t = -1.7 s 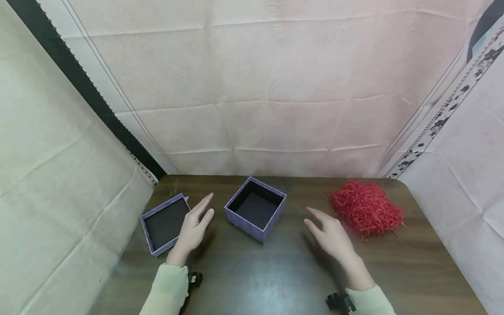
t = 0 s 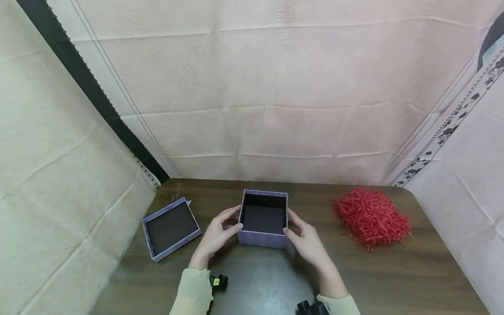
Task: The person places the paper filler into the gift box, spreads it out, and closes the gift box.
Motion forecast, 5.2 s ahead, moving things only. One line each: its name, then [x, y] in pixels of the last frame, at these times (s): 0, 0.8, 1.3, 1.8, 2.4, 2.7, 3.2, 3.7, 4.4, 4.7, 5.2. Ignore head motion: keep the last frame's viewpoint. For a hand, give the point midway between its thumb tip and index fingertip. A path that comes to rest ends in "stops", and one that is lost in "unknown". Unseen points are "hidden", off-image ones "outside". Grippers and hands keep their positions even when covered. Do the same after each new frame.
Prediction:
clump of red shredded paper: [373, 209] [373, 209] [373, 209] [363, 210] [364, 208] [369, 203] [379, 189] [378, 178] [388, 169] [386, 161] [326, 179]
right hand: [284, 218] [295, 212] [353, 202] [357, 212] [366, 207] [369, 203] [379, 190] [379, 178] [389, 165] [387, 159] [325, 177]

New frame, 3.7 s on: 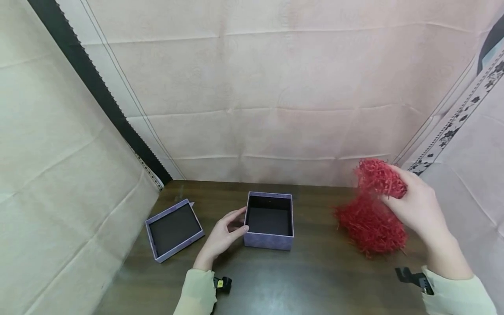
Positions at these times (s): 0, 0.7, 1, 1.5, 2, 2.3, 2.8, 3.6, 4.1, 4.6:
clump of red shredded paper: [381, 179] [391, 168] [389, 160] [330, 178] [286, 193] [272, 197] [264, 209] [266, 218] [262, 220] [261, 219]
right hand: [382, 179] [392, 165] [390, 160] [329, 177] [288, 191] [273, 195] [263, 206] [264, 215] [264, 220] [262, 217]

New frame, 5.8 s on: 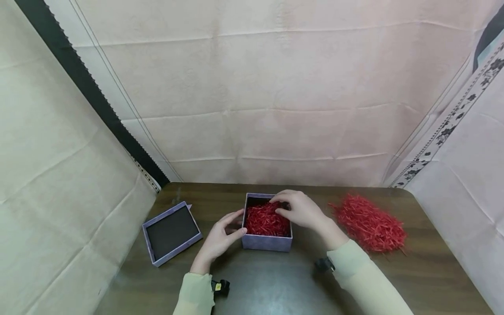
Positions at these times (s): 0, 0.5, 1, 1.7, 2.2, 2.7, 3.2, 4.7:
clump of red shredded paper: [371, 224] [371, 224] [371, 224] [363, 224] [360, 223] [358, 225] [359, 227] [367, 221]
right hand: [271, 207] [302, 201] [334, 208] [351, 221] [355, 226] [355, 228] [356, 229] [361, 216]

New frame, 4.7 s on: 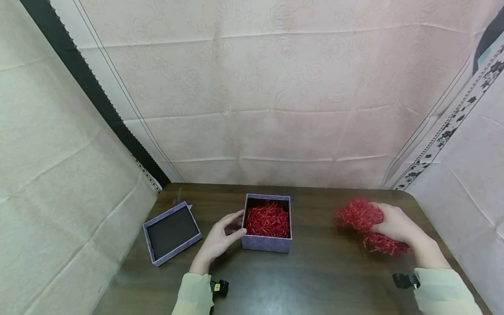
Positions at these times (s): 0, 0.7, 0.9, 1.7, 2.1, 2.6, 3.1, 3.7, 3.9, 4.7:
clump of red shredded paper: [366, 222] [361, 219] [357, 218] [337, 217] [324, 216] [300, 212] [277, 213] [263, 218] stops
right hand: [361, 217] [357, 214] [352, 214] [331, 215] [318, 214] [298, 210] [278, 211] [260, 214] [256, 218] [260, 214]

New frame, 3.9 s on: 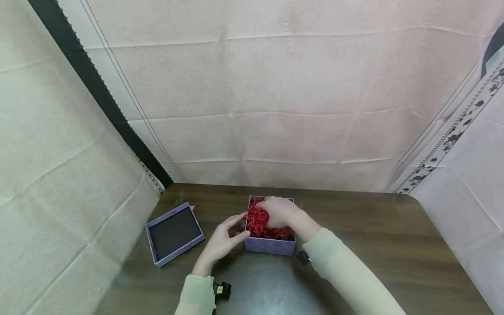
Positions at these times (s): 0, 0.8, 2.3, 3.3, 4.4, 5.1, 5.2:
right hand: [259, 219] [263, 216] [282, 205] [257, 222] [266, 218] [263, 221] [263, 222]

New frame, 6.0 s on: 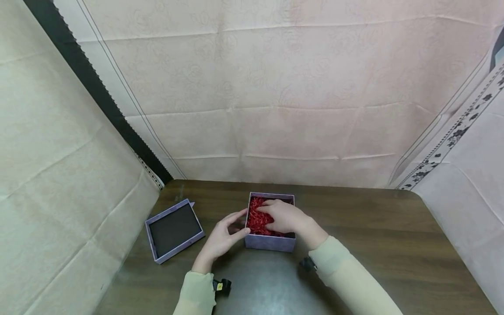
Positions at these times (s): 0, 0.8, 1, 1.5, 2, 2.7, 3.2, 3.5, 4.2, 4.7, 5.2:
left hand: [248, 219] [247, 219] [247, 219] [247, 219] [248, 220] [243, 220] [199, 214] [167, 216] [149, 231] [149, 235] [149, 238]
right hand: [259, 218] [280, 211] [286, 211] [285, 222] stops

